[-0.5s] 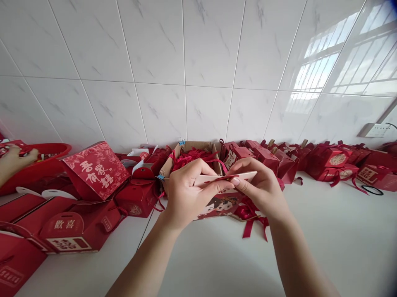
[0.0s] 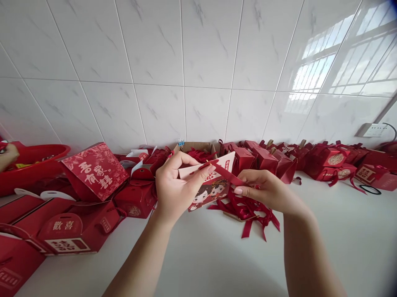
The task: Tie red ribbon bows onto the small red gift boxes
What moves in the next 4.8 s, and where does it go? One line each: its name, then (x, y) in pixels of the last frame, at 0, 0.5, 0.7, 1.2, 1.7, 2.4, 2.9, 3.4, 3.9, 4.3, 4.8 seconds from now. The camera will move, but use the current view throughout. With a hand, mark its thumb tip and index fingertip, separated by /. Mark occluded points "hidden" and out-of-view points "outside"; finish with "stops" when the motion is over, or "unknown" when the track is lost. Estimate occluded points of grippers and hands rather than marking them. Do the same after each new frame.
cartoon couple gift box: (208, 183) (231, 182) (244, 190) (252, 225) (245, 233) (241, 191) (234, 192) (236, 195) (240, 217) (239, 212) (232, 222)
red strap with gold stud: (228, 175) (274, 184) (286, 204) (285, 193) (278, 185) (287, 202) (274, 196) (273, 201) (263, 197) (269, 198) (244, 183)
left hand: (210, 167)/(199, 169) (228, 198)/(226, 206) (238, 204)/(240, 206) (251, 211)/(240, 205) (249, 215)/(241, 217) (231, 202)/(237, 217) (232, 201)/(240, 219) (231, 205)/(238, 217) (233, 198)/(233, 194) (233, 200)/(239, 200) (226, 193)/(231, 177)
right hand: (236, 191)/(239, 195) (287, 188)/(297, 183) (313, 206)/(335, 200) (320, 175)/(382, 159) (310, 166)/(302, 152) (262, 187)/(265, 178) (253, 198)/(238, 192) (252, 203)/(235, 200) (253, 196)/(236, 191) (256, 200)/(238, 190) (235, 204)/(235, 185)

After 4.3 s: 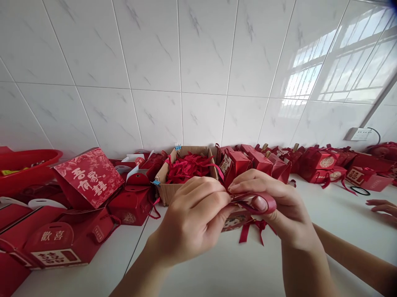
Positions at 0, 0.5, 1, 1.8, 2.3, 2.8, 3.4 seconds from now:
cartoon couple gift box: (236, 216) (229, 227) (221, 229) (191, 185) (216, 178) (322, 194) (305, 181)
red strap with gold stud: (264, 202) (240, 187) (229, 187) (163, 141) (213, 142) (342, 178) hidden
left hand: (229, 205)/(236, 205) (222, 198)/(227, 182) (219, 195)/(219, 191) (170, 161)/(158, 155) (200, 170)/(189, 148) (193, 171)/(189, 154) (207, 177)/(207, 167)
right hand: (252, 204)/(234, 195) (232, 209)/(231, 189) (220, 204)/(223, 190) (218, 208)/(216, 165) (228, 198)/(225, 170) (311, 194)/(328, 203) (300, 192)/(313, 191)

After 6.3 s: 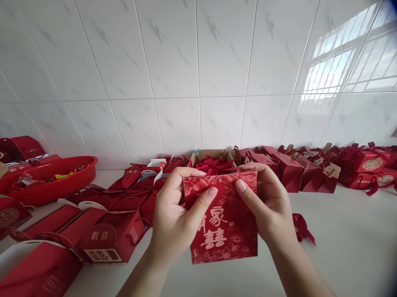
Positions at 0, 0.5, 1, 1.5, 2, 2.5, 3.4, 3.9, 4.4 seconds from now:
red floral gift box: (222, 216) (219, 212) (222, 209) (270, 183) (305, 179) (302, 178) (294, 182) (260, 246) (256, 236)
red strap with gold stud: hidden hidden hidden hidden hidden hidden (182, 174) (210, 172) (223, 242)
long red satin ribbon: hidden hidden hidden hidden hidden hidden (190, 163) (213, 158) (225, 230)
cardboard box of ribbons: (213, 163) (213, 163) (213, 163) (213, 163) (212, 177) (212, 175) (216, 178) stops
left hand: (214, 189)/(202, 178) (197, 178)/(197, 182) (197, 178)/(198, 183) (208, 176)/(211, 181) (210, 197)/(211, 209) (208, 201)/(213, 192) (186, 173)/(185, 164) (209, 175)/(192, 140) (251, 233)/(219, 164)
right hand: (239, 183)/(242, 174) (234, 186)/(237, 178) (237, 187)/(238, 178) (303, 157)/(303, 169) (369, 155)/(367, 173) (363, 154)/(364, 171) (339, 153)/(336, 165) (263, 207)/(263, 209) (271, 217)/(273, 212)

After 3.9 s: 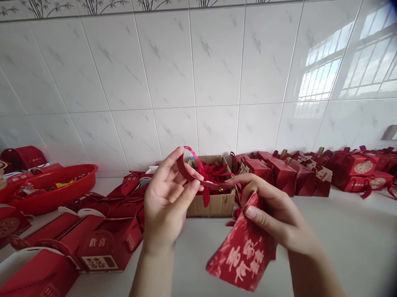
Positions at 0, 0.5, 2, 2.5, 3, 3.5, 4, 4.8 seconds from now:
red floral gift box: (245, 247) (240, 237) (244, 230) (261, 278) (245, 264) (245, 242) (245, 273) (260, 285)
red strap with gold stud: (198, 180) (204, 241) (233, 214) (246, 251) (238, 251) (224, 260) (232, 207) (238, 219)
long red satin ribbon: (200, 167) (199, 227) (208, 268) stops
left hand: (197, 182)/(183, 152) (226, 232)/(196, 175) (219, 217)/(226, 221) (247, 244)/(254, 232) (238, 230)/(245, 230) (222, 211)/(225, 215) (224, 212)/(224, 218) (232, 218)/(224, 237)
right hand: (246, 211)/(247, 213) (252, 219)/(252, 215) (254, 219)/(252, 213) outside/(269, 279) (264, 268)/(253, 249) (261, 258)/(253, 247) (253, 257)/(248, 246) outside/(258, 278)

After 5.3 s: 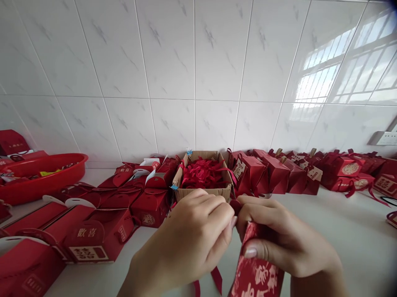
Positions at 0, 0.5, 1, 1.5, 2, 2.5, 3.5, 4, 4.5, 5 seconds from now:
red floral gift box: (257, 268) (258, 269) (261, 264) (260, 260) (265, 251) (247, 189) (228, 197) (227, 197) (227, 210) (220, 212)
red strap with gold stud: (234, 208) (233, 231) (229, 246) (224, 243) (159, 167) (188, 236) (253, 242) (260, 238) (268, 205) (219, 167)
left hand: (228, 219)/(223, 240) (234, 222)/(223, 240) (225, 213)/(248, 219) (226, 211)/(235, 214) (201, 177)/(203, 175) (205, 188)/(209, 188) (214, 193)/(229, 193) (214, 190)/(225, 190) (221, 191)/(219, 189) (208, 178)/(205, 181)
right hand: (247, 255)/(251, 247) (252, 261)/(254, 252) (274, 266)/(271, 253) (255, 241)/(253, 235) (258, 203)/(258, 206) (262, 176)/(263, 171) (242, 188)/(240, 182) (239, 190)/(236, 185) (239, 188)/(239, 185) (248, 174)/(255, 176)

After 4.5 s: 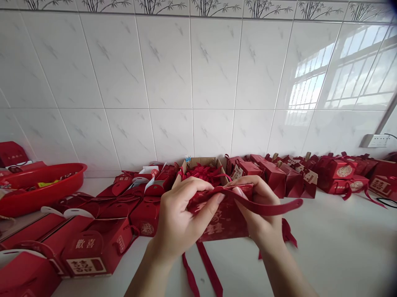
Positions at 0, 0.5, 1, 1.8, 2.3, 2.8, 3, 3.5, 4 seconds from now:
red floral gift box: (223, 214) (217, 217) (219, 217) (242, 217) (238, 212) (233, 219) (231, 225) (228, 222) (227, 222)
red strap with gold stud: (261, 208) (216, 174) (231, 184) (258, 204) (260, 208) (259, 210) (252, 203) (250, 206) (247, 207)
left hand: (217, 196)/(216, 194) (205, 184)/(202, 187) (218, 194)/(214, 197) (237, 223)/(240, 223) (229, 216)/(237, 222) (229, 212)/(233, 210) (226, 204)/(225, 200) (223, 202)/(232, 197) (222, 200)/(228, 194)
right hand: (234, 193)/(233, 190) (243, 179)/(249, 181) (244, 183)/(240, 166) (251, 201)/(246, 195) (250, 207)/(248, 196) (251, 207)/(245, 202) (246, 201)/(240, 198) (249, 202)/(239, 202) (247, 203)/(236, 201)

